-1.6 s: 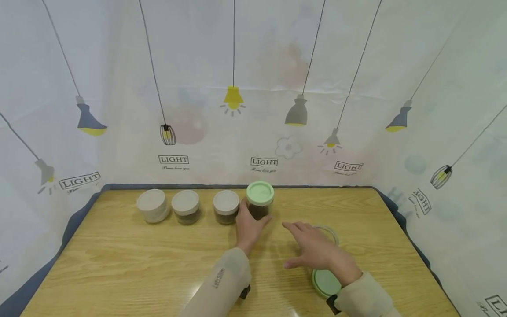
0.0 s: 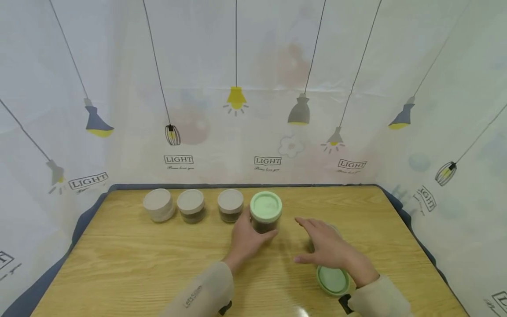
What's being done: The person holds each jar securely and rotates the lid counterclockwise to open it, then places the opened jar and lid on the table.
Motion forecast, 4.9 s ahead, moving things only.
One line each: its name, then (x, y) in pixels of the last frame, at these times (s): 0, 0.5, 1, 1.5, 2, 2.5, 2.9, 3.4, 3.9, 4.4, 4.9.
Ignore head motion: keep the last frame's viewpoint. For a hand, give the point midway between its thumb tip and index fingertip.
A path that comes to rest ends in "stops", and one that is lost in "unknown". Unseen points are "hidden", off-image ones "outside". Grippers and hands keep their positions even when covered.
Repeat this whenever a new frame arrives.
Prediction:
tall glass jar of coffee beans: (265, 225) (263, 240) (264, 245) stops
green lid: (265, 206) (264, 220) (268, 226) (265, 227) (265, 226) (265, 226) (264, 226) (263, 228) (263, 231) (264, 233) (263, 228)
left hand: (267, 213) (265, 226) (268, 231) (268, 232) (268, 233) (268, 234) stops
right hand: (292, 233) (288, 231) (273, 223) (257, 218) (259, 217) (259, 217) (258, 220) (257, 222) (253, 227) (255, 231) (258, 212)

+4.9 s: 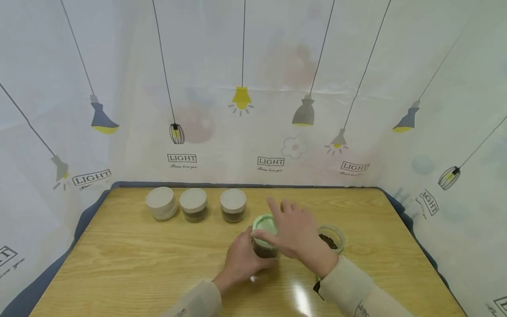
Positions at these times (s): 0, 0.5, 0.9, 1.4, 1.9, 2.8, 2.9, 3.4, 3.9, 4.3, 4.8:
right hand: (261, 213) (258, 222) (258, 223) (255, 228) (262, 210) (260, 225) (260, 225) (259, 229) (261, 226) stops

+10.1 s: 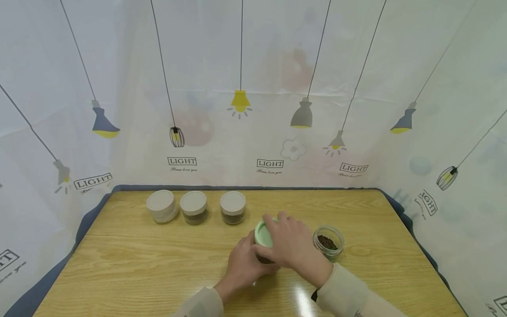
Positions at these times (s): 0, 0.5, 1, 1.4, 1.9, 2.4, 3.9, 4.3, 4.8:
tall glass jar of coffee beans: (265, 254) (265, 254) (265, 252) (266, 249) (266, 244) (266, 242) (263, 239) stops
green lid: (266, 233) (267, 234) (268, 230) (269, 226) (286, 225) (303, 229) (292, 279) (287, 282) (288, 282)
right hand: (259, 228) (259, 230) (258, 225) (258, 221) (273, 221) (288, 224) (285, 270) (284, 275) (284, 280)

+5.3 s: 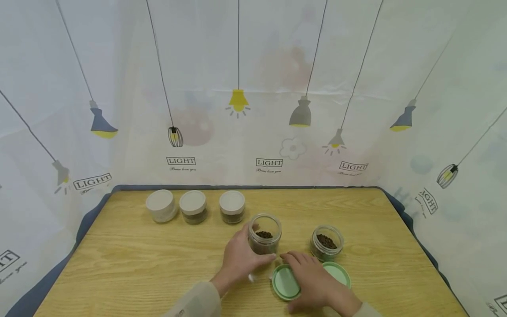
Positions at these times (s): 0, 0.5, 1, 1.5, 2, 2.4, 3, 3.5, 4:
tall glass jar of coffee beans: (265, 235) (276, 231) (285, 233) (288, 237) stops
left hand: (266, 234) (276, 231) (284, 232) (286, 235) (286, 235) (278, 237) (251, 234) (230, 226) (227, 217)
right hand: (282, 273) (300, 244) (307, 239) (308, 237) (305, 238) (304, 236) (283, 229) (249, 240) (236, 254)

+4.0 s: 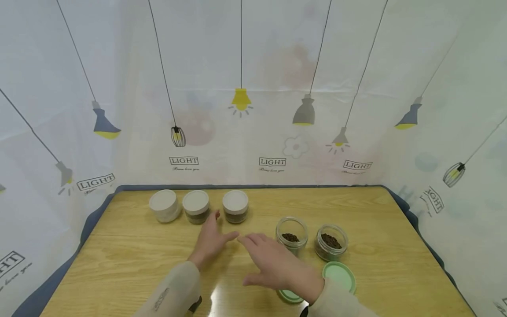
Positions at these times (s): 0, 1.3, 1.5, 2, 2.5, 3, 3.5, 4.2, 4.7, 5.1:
small clear jar with dark contents: (236, 216) (235, 215) (235, 216) (235, 219) (237, 226) (233, 241) (232, 250) (234, 261) (236, 264) (235, 265)
white lid: (235, 201) (235, 201) (235, 202) (236, 204) (237, 210) (234, 224) (234, 232) (238, 246) (240, 250) (240, 251)
left hand: (230, 217) (237, 205) (238, 206) (238, 207) (241, 212) (238, 227) (239, 234) (242, 244) (247, 249) (248, 251)
right hand: (241, 254) (245, 259) (246, 259) (246, 259) (247, 259) (249, 256) (248, 248) (236, 240) stops

